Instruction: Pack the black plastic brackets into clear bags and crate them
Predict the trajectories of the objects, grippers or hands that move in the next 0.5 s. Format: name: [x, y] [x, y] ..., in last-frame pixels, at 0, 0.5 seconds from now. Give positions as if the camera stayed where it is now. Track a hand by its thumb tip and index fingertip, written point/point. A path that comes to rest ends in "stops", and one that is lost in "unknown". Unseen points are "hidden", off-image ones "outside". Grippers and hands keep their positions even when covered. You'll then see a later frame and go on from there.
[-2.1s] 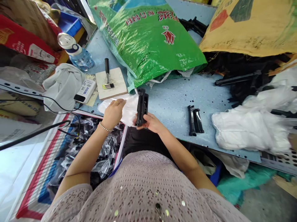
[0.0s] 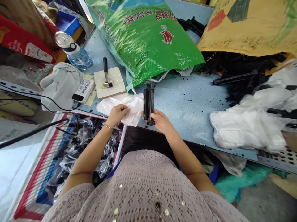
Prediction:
black plastic bracket: [149, 104] [139, 104]
right hand: [150, 114]/[145, 113] [141, 112]/[137, 112]

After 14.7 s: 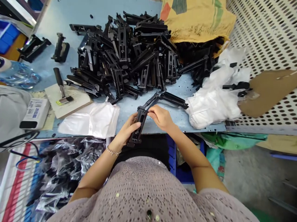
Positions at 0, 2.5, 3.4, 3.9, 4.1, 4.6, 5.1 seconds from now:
black plastic bracket: [138, 125] [136, 110] hidden hidden [149, 115] stops
black plastic bracket: [151, 101] [151, 101] [139, 115] [131, 117] [122, 117] [137, 117] hidden
black plastic bracket: [174, 100] [174, 100] [174, 100] [174, 100] [174, 100] [163, 103] [144, 117]
left hand: [139, 122]/[142, 115] [132, 110]/[138, 109] [146, 110]/[145, 101] [129, 106]/[132, 104] [121, 106]/[126, 106] [145, 118]/[139, 104] [146, 118]/[142, 102]
right hand: [147, 113]/[148, 114] [138, 129]/[137, 135] [155, 115]/[154, 109] [134, 135]/[139, 135] [135, 132]/[139, 134] [163, 106]/[165, 99] [152, 106]/[152, 115]

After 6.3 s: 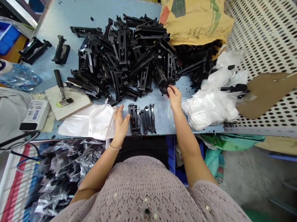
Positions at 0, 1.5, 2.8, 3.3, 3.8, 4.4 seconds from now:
black plastic bracket: [162, 80] [131, 121] hidden hidden hidden hidden
black plastic bracket: hidden [156, 86] [140, 124] [147, 141] [143, 123] [134, 113]
left hand: [129, 115]/[124, 105] [132, 116]/[135, 119] [142, 120]/[138, 106] [135, 111]/[134, 100] [142, 138]/[137, 99] [134, 108]/[136, 102]
right hand: [167, 88]/[166, 87] [132, 139]/[135, 139] [146, 109]/[147, 116] [156, 143]/[153, 141] unknown

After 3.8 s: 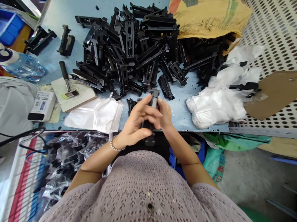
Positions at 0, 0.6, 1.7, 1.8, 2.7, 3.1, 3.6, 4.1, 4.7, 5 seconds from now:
black plastic bracket: [151, 116] [140, 107] [130, 115] [132, 115] [110, 111] [105, 127] [86, 134] hidden hidden hidden
clear plastic bag: hidden hidden [100, 115] [100, 115] [89, 115] [89, 113] [83, 133] hidden hidden hidden
black plastic bracket: hidden hidden [142, 112] [142, 112] [142, 112] [142, 112] [142, 112] [142, 112] [141, 116] [125, 103]
left hand: [149, 131]/[144, 92] [140, 101]/[142, 96] unknown

